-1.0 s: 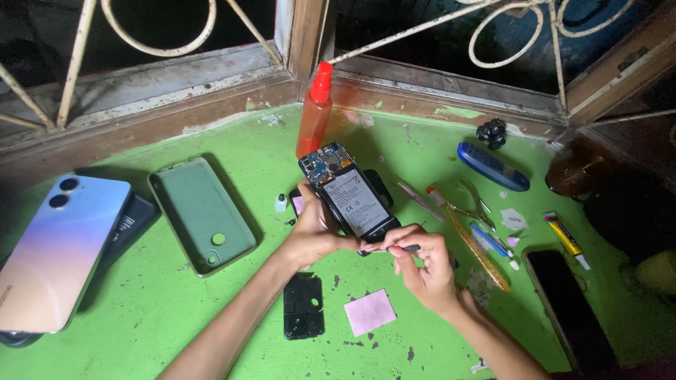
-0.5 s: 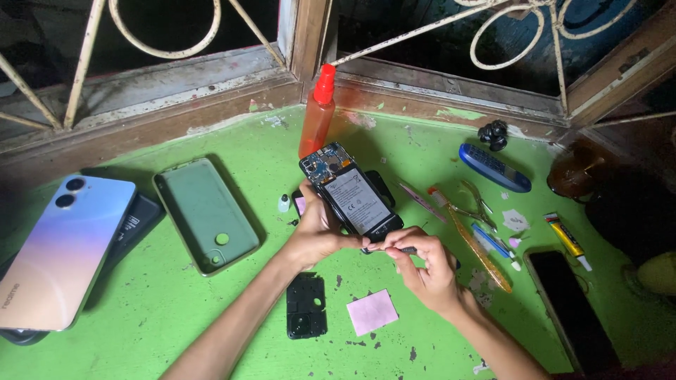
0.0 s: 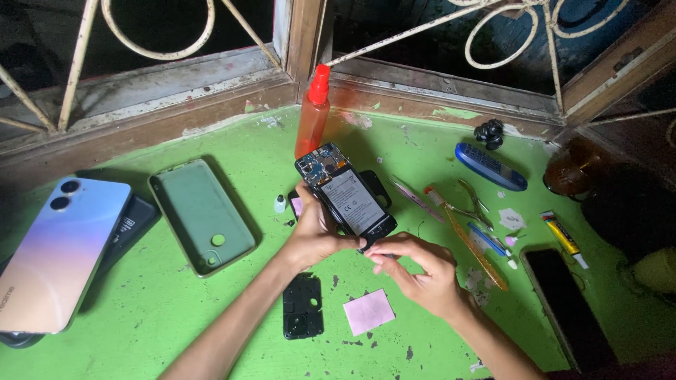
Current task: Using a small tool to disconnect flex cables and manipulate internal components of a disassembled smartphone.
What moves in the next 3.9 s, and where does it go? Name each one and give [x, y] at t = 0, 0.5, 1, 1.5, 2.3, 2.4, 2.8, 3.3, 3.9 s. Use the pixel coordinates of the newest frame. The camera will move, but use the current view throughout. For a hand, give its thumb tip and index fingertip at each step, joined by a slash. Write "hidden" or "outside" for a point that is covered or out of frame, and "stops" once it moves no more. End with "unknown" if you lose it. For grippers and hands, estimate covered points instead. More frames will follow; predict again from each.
left hand: [365, 240]/[322, 182] [366, 247]/[317, 178] [364, 243]/[320, 181] [361, 243]/[327, 186] [366, 248]/[300, 183] [363, 247]/[330, 191] [364, 243]/[318, 179] [364, 246]/[293, 182] [374, 261]/[338, 189]
right hand: [379, 263]/[376, 252] [372, 274]/[389, 259] [376, 266]/[386, 251] [385, 261]/[368, 245] [373, 269]/[385, 251] [379, 260]/[375, 245] [370, 271]/[383, 255] [379, 267]/[372, 253] [377, 265]/[372, 251]

